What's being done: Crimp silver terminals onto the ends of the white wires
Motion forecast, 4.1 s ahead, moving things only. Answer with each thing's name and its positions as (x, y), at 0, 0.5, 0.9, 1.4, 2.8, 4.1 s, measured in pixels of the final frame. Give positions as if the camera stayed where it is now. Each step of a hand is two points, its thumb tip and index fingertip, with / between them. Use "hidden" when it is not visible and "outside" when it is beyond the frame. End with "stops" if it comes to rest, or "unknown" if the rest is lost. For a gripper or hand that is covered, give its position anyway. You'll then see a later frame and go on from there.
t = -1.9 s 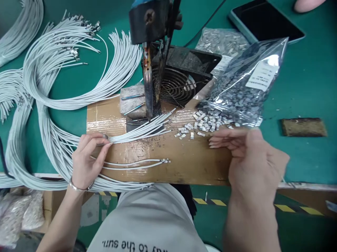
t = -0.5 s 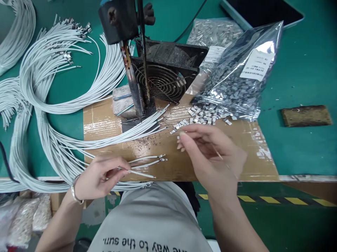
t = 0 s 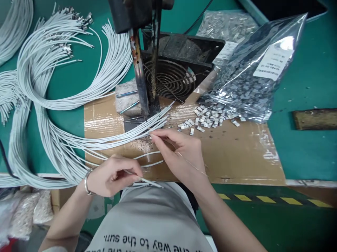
thin solder wire: (190, 162) (226, 162) (231, 156) (241, 156) (190, 163) (194, 166)
white wire: (141, 179) (143, 161) (141, 150) (139, 149) (138, 157) (137, 156)
left hand: (139, 174)/(137, 182) (158, 161)/(157, 165) (157, 147)/(153, 152) (156, 147)/(150, 151) (154, 156)/(148, 160) (153, 151)/(148, 155)
right hand: (154, 136)/(149, 138) (187, 131)/(187, 130) (193, 130)/(196, 133) (272, 142)/(212, 151) (157, 155)/(153, 162) (160, 140)/(159, 157)

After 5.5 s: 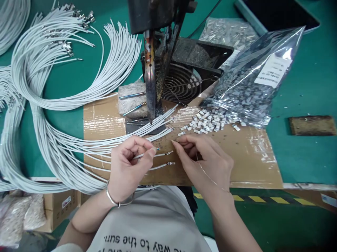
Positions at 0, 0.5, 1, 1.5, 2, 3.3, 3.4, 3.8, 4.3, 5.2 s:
thin solder wire: (204, 172) (198, 170) (197, 172) (189, 179) (209, 165) (194, 160) (192, 156) (194, 164) (189, 156) (191, 152)
white wire: (140, 155) (140, 157) (140, 157) (140, 158) (140, 158) (142, 151) (141, 148) (136, 142) (133, 136) (133, 134)
small silver terminal: (172, 141) (161, 152) (161, 152) (160, 153) (160, 154) (163, 145) (161, 143) (154, 133) (153, 126) (154, 124)
left hand: (155, 150)/(153, 154) (155, 150)/(153, 154) (155, 150)/(153, 154) (156, 152)/(153, 156) (158, 154)/(154, 157) (157, 149)/(154, 151) (156, 146)/(153, 149) (151, 137)/(148, 140) (148, 130)/(145, 132) (150, 130)/(146, 130)
right hand: (177, 141)/(177, 143) (166, 154)/(162, 152) (165, 155)/(161, 153) (166, 156)/(160, 156) (175, 147)/(175, 145) (193, 142)/(182, 126) (192, 143)/(186, 134) (169, 145)/(174, 148) (163, 139)/(169, 140) (164, 134)/(169, 137)

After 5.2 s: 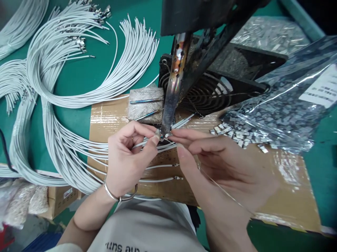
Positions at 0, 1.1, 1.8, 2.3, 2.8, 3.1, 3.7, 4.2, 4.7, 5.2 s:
right hand: (177, 149)/(184, 156) (175, 149)/(182, 152) (174, 150)/(182, 153) (174, 149)/(180, 151) stops

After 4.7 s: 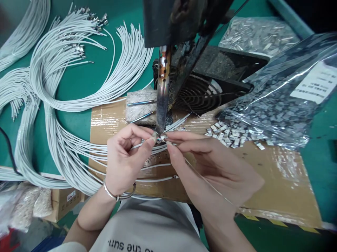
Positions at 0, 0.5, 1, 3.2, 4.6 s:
brown rectangular block: hidden hidden hidden outside (157, 143)
thin solder wire: (201, 176) (201, 176) (201, 176) hidden (209, 173)
left hand: (156, 141)/(153, 143) (158, 140)/(153, 142) (158, 140)/(153, 143) (147, 170)/(153, 171) (151, 143)/(150, 135)
right hand: (170, 148)/(174, 151) (170, 148)/(173, 150) (170, 148)/(173, 150) outside (166, 140)/(171, 137)

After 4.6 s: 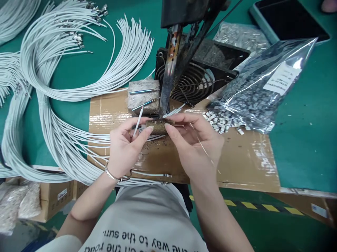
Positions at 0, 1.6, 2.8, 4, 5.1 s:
brown rectangular block: (158, 127) (319, 135) stops
thin solder wire: (203, 148) hidden hidden (205, 172) (201, 180)
white wire: hidden hidden (148, 164) (149, 163) (149, 154)
left hand: (152, 128)/(151, 121) (165, 142)/(158, 148) (163, 154)/(163, 167) (165, 161)/(157, 167) (169, 146)/(163, 149)

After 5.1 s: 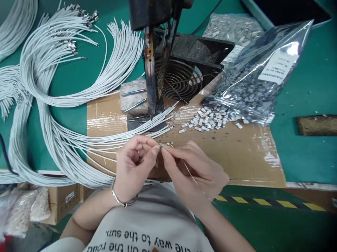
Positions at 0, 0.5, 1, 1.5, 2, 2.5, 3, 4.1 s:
thin solder wire: (193, 178) (208, 171) (225, 159) (199, 159) (204, 160) (204, 164) (205, 172) (195, 154)
white wire: (143, 154) (145, 158) (139, 151) (137, 148) (142, 151) (142, 150) (143, 148) (138, 134)
small silver terminal: hidden hidden hidden (173, 133) (163, 144) (162, 144) (165, 143) (156, 125)
left hand: (162, 146)/(157, 149) (163, 153)/(158, 155) (156, 146)/(154, 151) (153, 141)/(151, 146) (159, 146)/(155, 149) (161, 145)/(156, 149) (159, 145)/(155, 148) (152, 130)/(148, 133)
right hand: (164, 152)/(158, 151) (168, 142)/(170, 160) (191, 130)/(187, 140) (177, 133)/(177, 134) (168, 140)/(163, 140) (166, 142)/(159, 139) (177, 140)/(163, 133) (165, 135)/(170, 137)

